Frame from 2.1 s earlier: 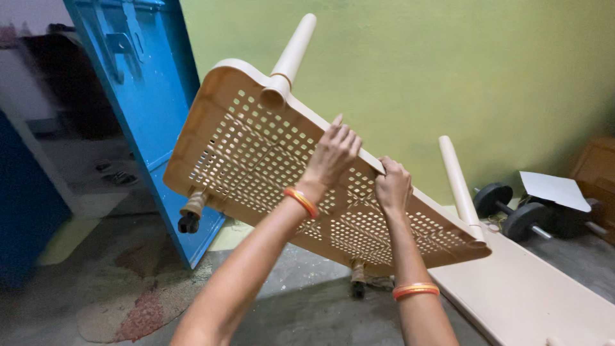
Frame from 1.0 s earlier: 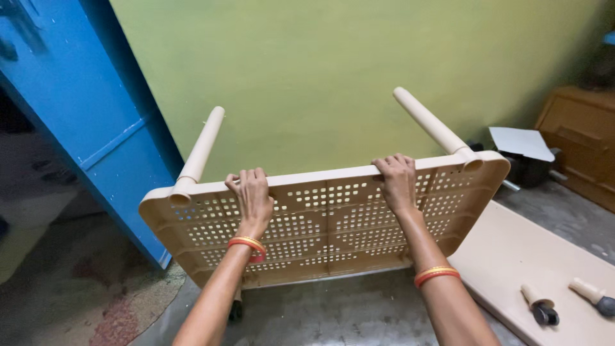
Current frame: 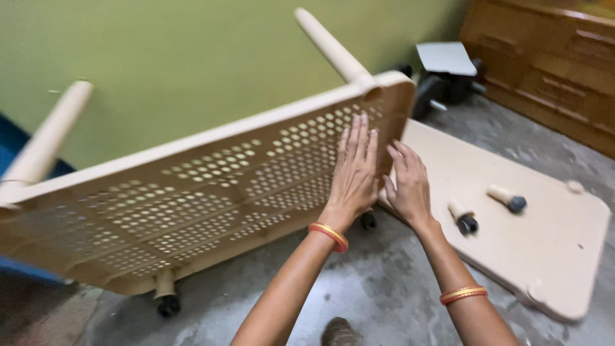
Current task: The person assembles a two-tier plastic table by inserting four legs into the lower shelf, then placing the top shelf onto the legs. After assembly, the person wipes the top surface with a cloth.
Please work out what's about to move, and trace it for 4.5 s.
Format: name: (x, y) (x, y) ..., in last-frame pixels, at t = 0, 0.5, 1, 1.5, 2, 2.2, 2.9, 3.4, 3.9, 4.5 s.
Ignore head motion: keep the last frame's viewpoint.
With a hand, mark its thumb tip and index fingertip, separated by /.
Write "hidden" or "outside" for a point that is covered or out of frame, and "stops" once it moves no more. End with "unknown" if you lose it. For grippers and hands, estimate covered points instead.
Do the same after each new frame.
beige perforated shelf with legs: (231, 197) (275, 185) (241, 184) (229, 187) (232, 186) (229, 191) (234, 194) stops
caster wheel with beige stem: (463, 217) (462, 215) (429, 131) (401, 107) (397, 109) (394, 115) (397, 116) (399, 116) (397, 112) (397, 119)
left hand: (370, 175)/(371, 130) (366, 143)/(365, 102) (338, 116)/(332, 97) (335, 118)/(335, 103) (336, 116)/(338, 102) (338, 115)/(341, 105) (346, 113)/(346, 108) (348, 116)/(349, 108) stops
right hand: (387, 179)/(392, 149) (460, 227)/(466, 209) (449, 139)/(426, 131) (392, 112)/(417, 94) (372, 129)/(404, 102) (385, 129)/(407, 101) (384, 127)/(419, 110) (393, 109)/(409, 126) (403, 133)/(413, 121) (387, 134)/(402, 136)

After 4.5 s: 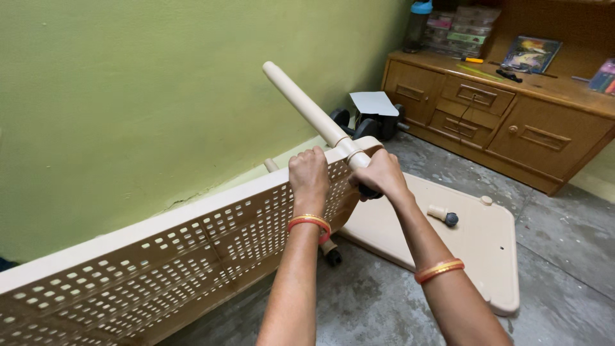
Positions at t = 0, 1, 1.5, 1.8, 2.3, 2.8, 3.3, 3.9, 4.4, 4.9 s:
beige perforated shelf with legs: (209, 252) (213, 249) (216, 247) (214, 248) (213, 249) (179, 261) (161, 267) (171, 261) (184, 250) (185, 251)
caster wheel with beige stem: (362, 168) (362, 165) (370, 176) (369, 176) (370, 177) (334, 255) (117, 295) outside outside outside
left hand: (317, 166)/(317, 159) (317, 171)/(316, 160) (319, 169)/(317, 158) (317, 171)/(316, 158) (320, 169)/(318, 159) (306, 171)/(305, 151) (52, 247)/(10, 229) outside outside outside
right hand: (353, 180)/(364, 180) (354, 178)/(373, 172) (353, 170)/(358, 169) (351, 177)/(358, 177) (356, 180)/(359, 173) (324, 247)/(323, 248) (122, 303)/(127, 271) (16, 285)/outside (72, 233)/(69, 225) (61, 242)/(58, 232)

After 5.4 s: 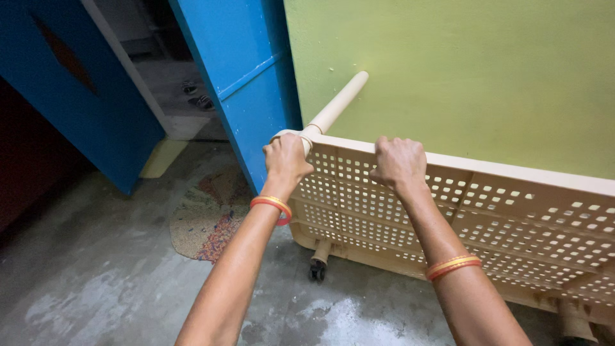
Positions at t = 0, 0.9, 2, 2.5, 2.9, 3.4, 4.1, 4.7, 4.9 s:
beige perforated shelf with legs: (456, 226) (451, 221) (454, 223) (466, 229) (458, 221) (486, 230) (417, 205) stops
caster wheel with beige stem: (304, 147) hidden hidden (304, 147) (317, 178) stops
left hand: (302, 165)/(295, 150) (289, 158)/(290, 151) (296, 163)/(297, 155) (309, 170)/(292, 146) (441, 179)/(460, 131) (612, 225)/outside outside outside outside
right hand: (385, 167)/(387, 160) (379, 166)/(383, 158) (384, 163)/(384, 160) (384, 167)/(378, 150) (513, 195)/(508, 166) outside outside outside outside

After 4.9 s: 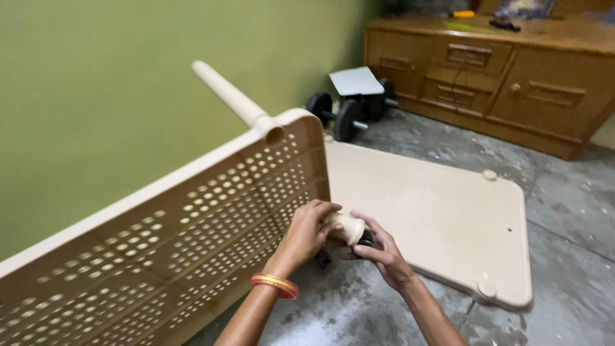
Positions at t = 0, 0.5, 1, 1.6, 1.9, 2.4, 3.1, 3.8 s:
beige perforated shelf with legs: (159, 252) (103, 286) (97, 284) (94, 302) (93, 303) (77, 323) (46, 322) (106, 345)
caster wheel with beige stem: (352, 232) (285, 156) (271, 152) (281, 145) (279, 149) (262, 306) stops
left hand: (339, 227)/(339, 207) (197, 177)/(168, 154) (198, 171)/(178, 172) (199, 175)/(177, 169) (201, 182)/(172, 165) (142, 236)/(138, 226) (67, 266)/(64, 270) outside
right hand: (359, 249)/(354, 220) (271, 169)/(292, 141) (257, 164)/(276, 138) (252, 148)/(278, 150) (251, 164)/(283, 131) (208, 213)/(191, 180) (174, 189)/(167, 190) (219, 299)/(153, 294)

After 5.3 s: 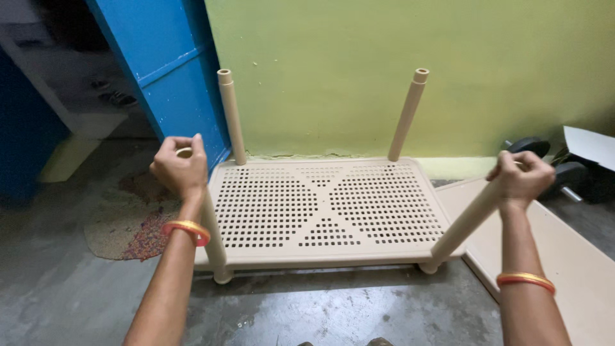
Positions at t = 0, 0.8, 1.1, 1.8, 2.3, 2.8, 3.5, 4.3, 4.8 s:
beige perforated shelf with legs: (324, 207) (330, 202) (331, 198) (314, 193) stops
solid beige plastic tabletop: (548, 269) (548, 269) (548, 269) (584, 297) (614, 320) outside outside hidden hidden
left hand: (195, 135)/(193, 143) (218, 147)/(212, 150) (226, 154)/(178, 140) (489, 267)/(523, 260) (518, 308)/(539, 302) (531, 321)/(541, 312) (537, 319)/(550, 317) outside (609, 146)/(594, 139)
right hand: (505, 153)/(500, 160) (488, 163)/(494, 168) (489, 167)/(504, 163) outside outside outside outside outside outside

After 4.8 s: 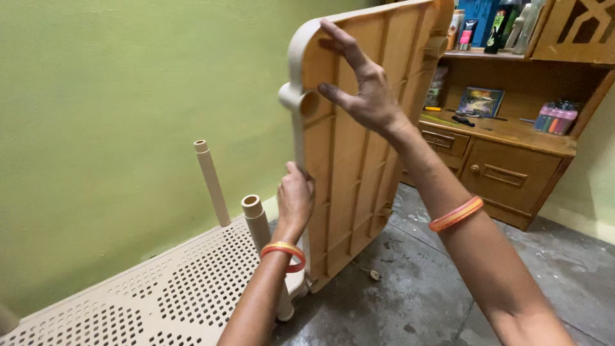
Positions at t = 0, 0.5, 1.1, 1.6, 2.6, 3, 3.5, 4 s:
solid beige plastic tabletop: (360, 154) (338, 185) hidden (279, 224) hidden hidden hidden hidden
left hand: (306, 174)/(297, 173) (278, 202)/(268, 203) (273, 223)/(262, 233) (172, 262)/(111, 172) (145, 210)/(143, 203) outside unknown
right hand: (317, 88)/(333, 23) (426, 82)/(516, 49) (435, 104)/(472, 74) (380, 99)/(422, 50) (300, 214)/(296, 179) (335, 197)/(326, 180) (274, 42)/(293, 14) outside

